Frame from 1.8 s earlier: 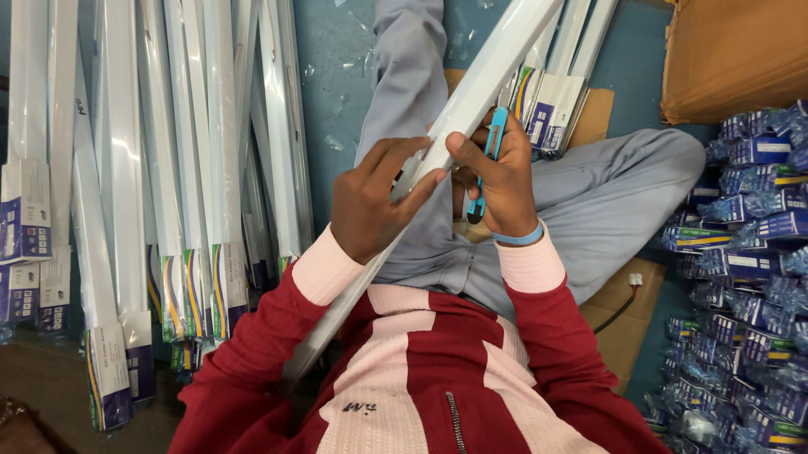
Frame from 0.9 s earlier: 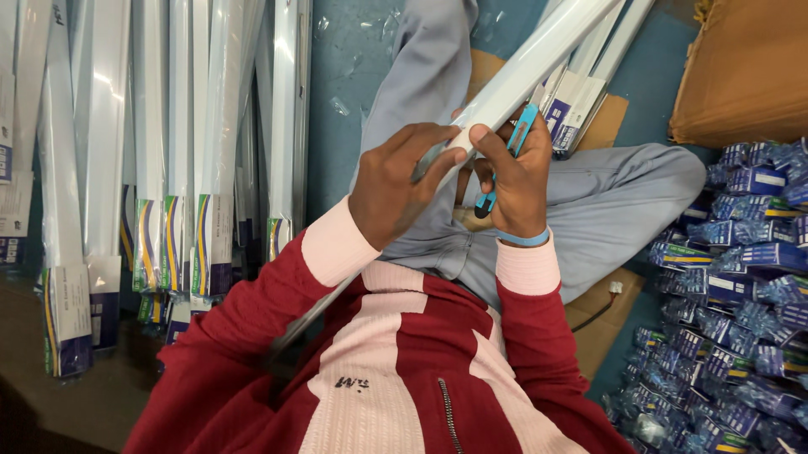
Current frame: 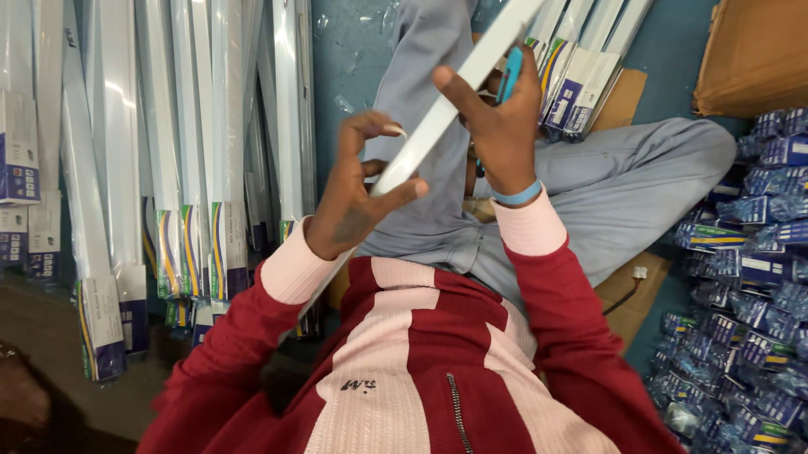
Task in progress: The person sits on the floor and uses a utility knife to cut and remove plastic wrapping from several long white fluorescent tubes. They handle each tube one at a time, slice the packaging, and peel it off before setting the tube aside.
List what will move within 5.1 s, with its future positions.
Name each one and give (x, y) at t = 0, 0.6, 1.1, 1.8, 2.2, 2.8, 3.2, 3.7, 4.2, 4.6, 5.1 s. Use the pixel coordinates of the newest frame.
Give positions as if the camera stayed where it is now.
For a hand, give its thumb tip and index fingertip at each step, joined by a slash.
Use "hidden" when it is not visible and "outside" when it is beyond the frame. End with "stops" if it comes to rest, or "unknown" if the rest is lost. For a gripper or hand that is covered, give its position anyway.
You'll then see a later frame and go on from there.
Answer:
blue utility knife: (508, 82) (565, 153) (527, 193) (561, 178) (539, 201) (546, 227) (517, 220) (512, 223) (515, 225) (550, 208) (548, 209)
long white wrapped tube light: (429, 130) (420, 161) (469, 195) (455, 183) (463, 174) (478, 176) (480, 180) (484, 183) stops
left hand: (417, 186)/(388, 134) (422, 199)/(430, 130) (434, 248)/(439, 210) (434, 232)/(439, 175) (455, 213)/(450, 168) (472, 201)/(474, 164) (472, 200)/(476, 175) (470, 211)/(476, 178) (469, 207)/(478, 180) stops
right hand: (437, 71)/(474, 53) (544, 155)/(550, 139) (520, 177)/(516, 172) (560, 168)/(556, 142) (530, 203)/(536, 184) (531, 220)/(539, 203) (508, 217)/(515, 203) (504, 221)/(511, 207) (507, 224)/(513, 208) (538, 203)/(549, 187) (538, 205)/(545, 188)

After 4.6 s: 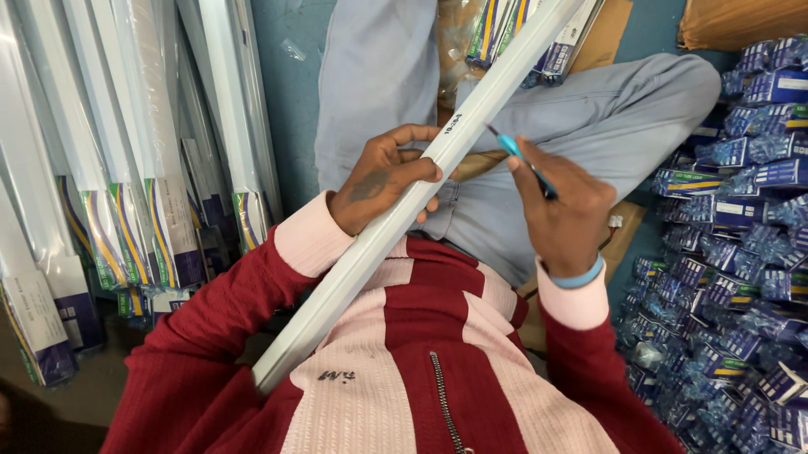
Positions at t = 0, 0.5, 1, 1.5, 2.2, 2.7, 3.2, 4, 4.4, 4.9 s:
blue utility knife: (524, 163) (522, 164) (497, 151) (493, 150) (509, 158) (517, 137) (595, 102) (511, 125) (509, 126) (520, 118)
long white wrapped tube light: (454, 139) (462, 138) (458, 139) (459, 137) (469, 134) (475, 135) (486, 133) (531, 108) (544, 101) (563, 90)
left hand: (438, 169)/(446, 138) (438, 171)/(448, 140) (438, 173)/(448, 140) (438, 177)/(447, 141) (439, 171)/(448, 143) (438, 171)/(449, 149) (435, 167)/(449, 161) (450, 130)/(433, 149) (460, 121)/(442, 132) (466, 135)/(447, 127)
right hand: (512, 158)/(522, 139) (511, 160)/(519, 141) (492, 156)/(488, 141) (496, 151)/(487, 143) (507, 160)/(506, 152) (518, 135)/(514, 127) (564, 93)/(575, 78) (482, 106)/(482, 111) (479, 107)/(479, 114) (485, 105)/(484, 102)

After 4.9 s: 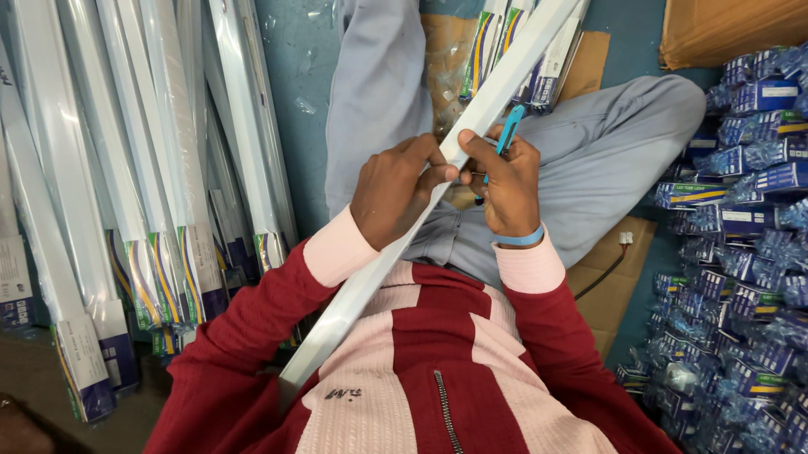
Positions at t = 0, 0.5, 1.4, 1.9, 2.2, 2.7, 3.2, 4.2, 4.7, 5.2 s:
blue utility knife: (501, 146) (550, 20) (583, 46) (577, 8) outside (444, 20) (433, 20) (446, 250) (502, 233) (473, 151)
long white wrapped tube light: (457, 148) (456, 114) outside outside outside hidden hidden hidden hidden hidden
long white wrapped tube light: (250, 69) (250, 69) (250, 69) (250, 69) outside (126, 40) (261, 81) (390, 179) (397, 185) (405, 172)
left hand: (452, 167)/(434, 162) (410, 203)/(388, 148) (324, 73)/(300, 54) (276, 121)/(213, 67) (268, 127)/(221, 85) (288, 195)/(233, 150) (337, 220)/(311, 159) (404, 154)/(427, 170) (406, 162)/(430, 179) (408, 202)/(401, 172)
right hand: (467, 138)/(467, 135) (511, 2)/(507, 17) (532, 48)/(568, 1) (570, 6)/(606, 2) outside/(583, 7) (394, 31)/(396, 11) outside (443, 226)/(417, 232) (504, 200)/(477, 214) (439, 133)/(434, 136)

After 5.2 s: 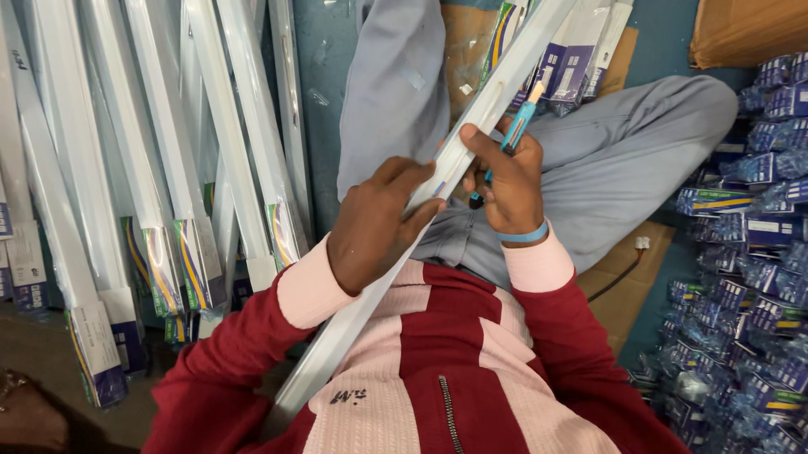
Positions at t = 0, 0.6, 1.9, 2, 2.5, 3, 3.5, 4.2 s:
blue utility knife: (505, 149) (510, 140) (498, 145) (484, 151) (490, 202) (477, 214) (495, 221) (527, 190)
long white wrapped tube light: (448, 170) (445, 168) (435, 172) (425, 170) (384, 180) (393, 190) (403, 189) (414, 186)
left hand: (437, 199)/(431, 169) (425, 165)/(419, 164) (411, 172)/(370, 91) (437, 185)/(418, 116) (417, 203)/(418, 154) (428, 203)/(434, 162) (431, 205)/(439, 170) (435, 205)/(443, 170)
right hand: (470, 129)/(464, 132) (463, 128)/(471, 120) (476, 126)/(467, 118) (455, 142)/(452, 120) (483, 202)/(485, 180) (470, 208)/(469, 186) (492, 218)/(493, 194) (513, 191)/(523, 167)

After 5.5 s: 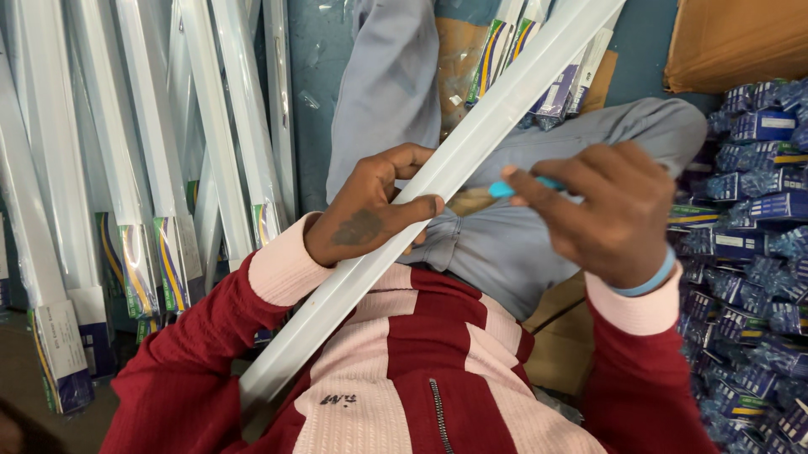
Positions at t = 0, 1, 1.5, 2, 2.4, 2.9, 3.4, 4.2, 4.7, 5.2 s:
blue utility knife: (530, 187) (551, 178) (633, 141) (540, 156) (533, 152) (573, 123) (540, 158) (539, 180) (542, 204) (567, 189)
long white wrapped tube light: (442, 177) (446, 179) (456, 180) (455, 184) (459, 176) (461, 178) (462, 177) (473, 178) (469, 178) (451, 121)
left hand: (442, 206)/(452, 172) (438, 206)/(455, 173) (448, 209)/(466, 177) (453, 211)/(467, 174) (458, 201)/(465, 183) (457, 204)/(462, 191) (452, 206)/(460, 185) (458, 209)/(469, 182) (455, 206)/(467, 173) (456, 162)/(461, 126)
right hand: (514, 184)/(504, 169) (497, 186)/(528, 143) (595, 140)/(631, 122) (533, 153)/(517, 150) (537, 147)/(503, 147) (551, 120)/(536, 122) (550, 153)/(540, 142) (497, 168)/(524, 151) (494, 190)/(499, 192) (525, 179)/(526, 165)

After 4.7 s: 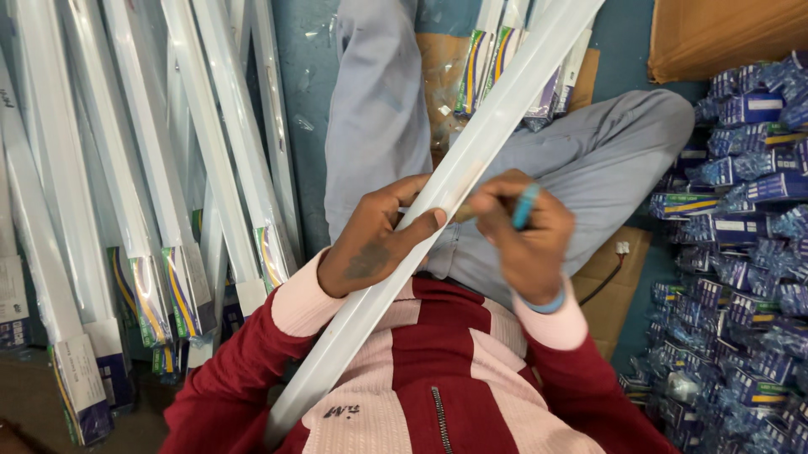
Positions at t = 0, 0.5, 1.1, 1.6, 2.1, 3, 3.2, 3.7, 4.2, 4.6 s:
blue utility knife: (525, 207) (553, 188) (464, 183) outside (585, 31) (527, 69) (536, 60) outside (524, 85) (525, 119)
long white wrapped tube light: (449, 187) (427, 133) (485, 1) outside outside outside outside outside outside hidden
long white wrapped tube light: (225, 66) (225, 66) (225, 66) (225, 66) (225, 66) (208, 0) outside hidden hidden (435, 125)
left hand: (441, 214)/(451, 181) (437, 172)/(441, 135) (517, 24)/outside (525, 172)/(509, 114) (330, 97)/(319, 85) (281, 147)/(248, 124) (286, 171)/(251, 137) (410, 217)/(363, 164) (411, 186)/(389, 133) (453, 199)/(443, 142)
right hand: (476, 196)/(482, 197) (511, 182)/(511, 167) (411, 177)/(445, 94) outside outside (499, 73)/(536, 61) (527, 63)/(552, 43) outside (501, 67)/(492, 26) (480, 92)/(477, 85)

